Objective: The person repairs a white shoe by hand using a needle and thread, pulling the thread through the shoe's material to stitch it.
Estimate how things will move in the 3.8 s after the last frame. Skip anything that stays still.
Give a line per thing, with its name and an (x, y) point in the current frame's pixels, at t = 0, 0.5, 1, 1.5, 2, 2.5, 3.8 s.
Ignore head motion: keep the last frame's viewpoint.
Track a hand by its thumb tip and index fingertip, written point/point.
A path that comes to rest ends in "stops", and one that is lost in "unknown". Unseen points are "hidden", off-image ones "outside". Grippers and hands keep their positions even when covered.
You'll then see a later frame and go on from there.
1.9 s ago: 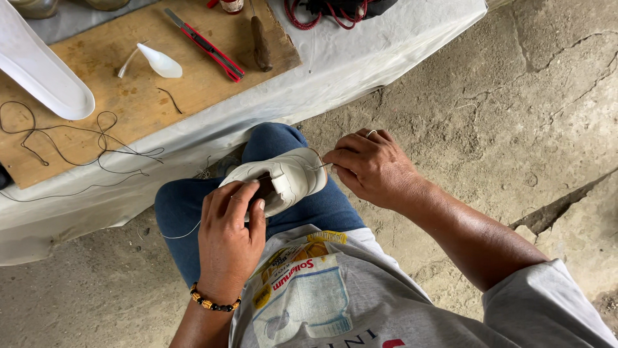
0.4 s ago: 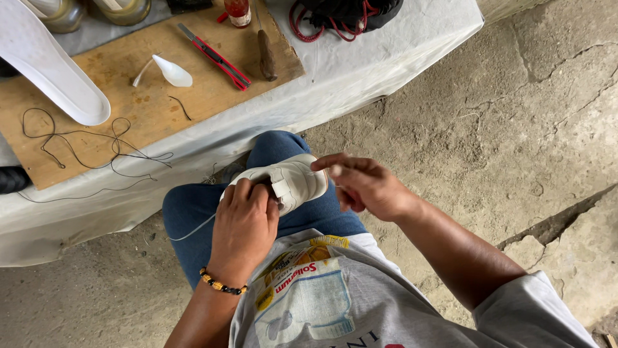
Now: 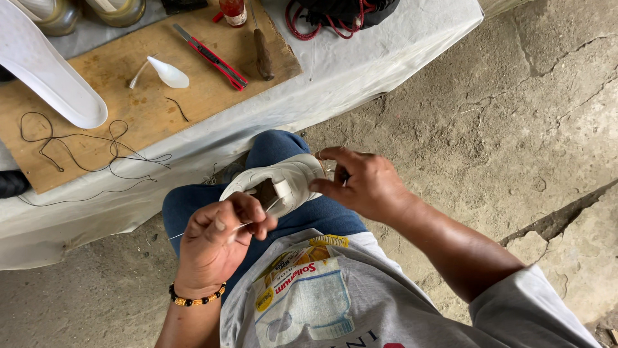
black-handled stitching awl: (338, 173) (326, 176) (372, 139) (337, 179) (337, 179) hidden (315, 173)
white stitching thread: (246, 223) (265, 200) (196, 226) stops
left hand: (228, 220)/(231, 238) (263, 207)/(247, 224) (294, 200)/(280, 200) (295, 181)/(298, 180) (297, 181)/(302, 176) (297, 192)/(301, 182) (274, 191)/(280, 188)
right hand: (314, 188)/(320, 154) (300, 185)/(327, 173) (355, 140)/(356, 130) (327, 181)/(313, 168) (329, 181)/(314, 171) (321, 182)/(320, 183) (311, 174)/(317, 169)

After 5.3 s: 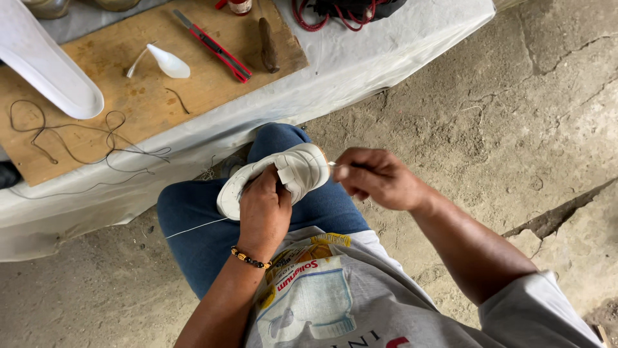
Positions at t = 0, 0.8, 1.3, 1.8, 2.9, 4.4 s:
white sneaker: (280, 177) (282, 180) (286, 178) (286, 178) (320, 171) (285, 178)
black-handled stitching awl: (336, 165) (335, 160) (337, 162) (347, 165) (358, 160) (333, 169)
white stitching thread: (197, 227) (319, 162) (183, 228) (186, 227) (360, 140) (185, 227)
left hand: (282, 179)/(286, 166) (238, 195)/(232, 173) (256, 197)/(250, 176) (263, 197)/(258, 176) (327, 175)/(350, 131) (268, 189)/(263, 185)
right hand: (341, 170)/(337, 180) (334, 163)/(325, 156) (340, 163)/(332, 159) (337, 172)/(334, 168) (354, 163)/(349, 171) (307, 177)/(333, 165)

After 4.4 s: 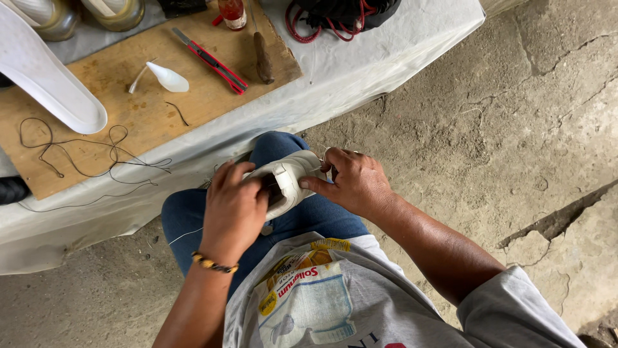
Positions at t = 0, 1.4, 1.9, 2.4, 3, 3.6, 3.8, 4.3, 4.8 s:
black-handled stitching awl: (328, 174) (364, 159) (354, 189) (345, 185) (333, 181) (322, 176) (319, 175) (325, 169) (320, 170)
white stitching thread: (185, 234) (178, 234) (195, 235) (194, 233) (198, 232) (197, 232) (198, 232) (250, 186) (199, 235)
left hand: (266, 195)/(262, 191) (270, 208)/(248, 201) (304, 179)/(308, 177) (297, 186)/(303, 187) (301, 187)/(307, 184) (302, 192)/(308, 181) (301, 191)/(304, 182) (223, 201)/(221, 192) (282, 190)/(287, 187)
right hand: (304, 182)/(329, 169) (341, 161)/(349, 160) (347, 191)/(338, 188) (333, 186)/(322, 172) (333, 183)/(324, 180) (316, 187)/(318, 177) (319, 174)/(316, 169) (326, 170)/(319, 165) (318, 170)/(321, 165)

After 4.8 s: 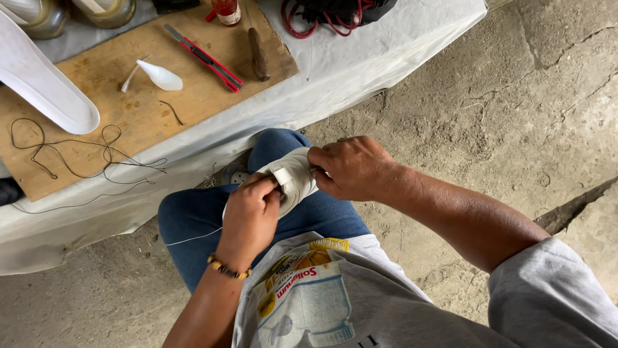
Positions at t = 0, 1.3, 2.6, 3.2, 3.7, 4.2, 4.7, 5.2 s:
black-handled stitching awl: (317, 170) (326, 167) (398, 154) (350, 162) (347, 167) (329, 166) (329, 165) (347, 174)
white stitching thread: (195, 238) (234, 190) (349, 154) (193, 234) (183, 230) (189, 219) (265, 190) (194, 229)
left hand: (279, 191)/(284, 188) (199, 204)/(205, 192) (287, 199)/(277, 200) (305, 196)/(279, 192) (272, 196)/(271, 195) (280, 192)/(264, 190) (258, 196)/(242, 215) (306, 188)/(301, 179)
right hand: (315, 170)/(318, 165) (309, 177)/(319, 162) (393, 166)/(367, 170) (332, 165)/(316, 143) (340, 158)/(327, 166) (300, 178)/(329, 165) (305, 176)/(323, 168) (339, 180)/(326, 163)

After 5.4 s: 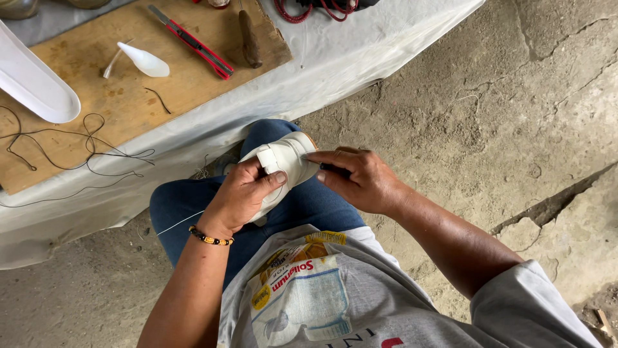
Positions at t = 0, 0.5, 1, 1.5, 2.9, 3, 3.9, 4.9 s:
black-handled stitching awl: (333, 168) (331, 169) hidden hidden (312, 159) (312, 160) (323, 158) (331, 158)
white stitching thread: (181, 222) (178, 222) (182, 220) (184, 219) (183, 236) (182, 236) (256, 174) (180, 229)
left hand: (289, 167)/(295, 162) (285, 168)/(289, 162) (292, 170)/(297, 157) (289, 180)/(292, 164) (277, 174)/(281, 172) (276, 177)/(280, 176) (243, 186)/(249, 168) (262, 178)/(261, 165)
right hand: (318, 172)/(307, 152) (320, 169)/(305, 154) (318, 163)/(306, 160) (304, 164)/(306, 164) (304, 162)/(312, 156) (306, 163)/(313, 157) (301, 166)/(315, 151) (320, 160)/(316, 156)

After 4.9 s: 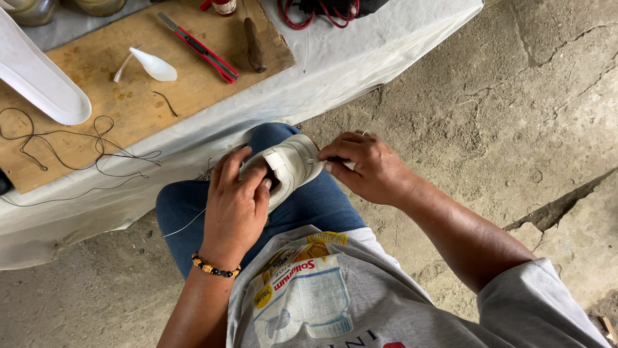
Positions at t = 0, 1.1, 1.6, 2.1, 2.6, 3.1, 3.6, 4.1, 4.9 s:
white sneaker: (284, 168) (284, 172) (289, 167) (275, 175) (281, 171) (270, 191) (269, 211) (269, 217) (276, 202)
black-handled stitching awl: (333, 159) (339, 150) (350, 173) (321, 163) (351, 157) (332, 148) (323, 158) (334, 160) (333, 171)
white stitching thread: (185, 226) (178, 229) (190, 217) (265, 179) (181, 217) (174, 235) (166, 254) (169, 248) (184, 221)
left hand: (266, 178)/(265, 165) (270, 189)/(267, 187) (279, 182)/(274, 171) (257, 186)/(235, 207) (278, 197)/(257, 184) (281, 168)/(263, 178) (289, 186)/(278, 191) (286, 188)/(281, 192) (288, 188)/(286, 184)
right hand: (323, 161)/(319, 158) (326, 155)/(319, 137) (349, 150)/(342, 172) (297, 168)/(323, 163) (334, 141)/(336, 146) (314, 153)/(304, 123) (312, 160)/(301, 143) (325, 163)/(318, 149) (322, 172)/(303, 159)

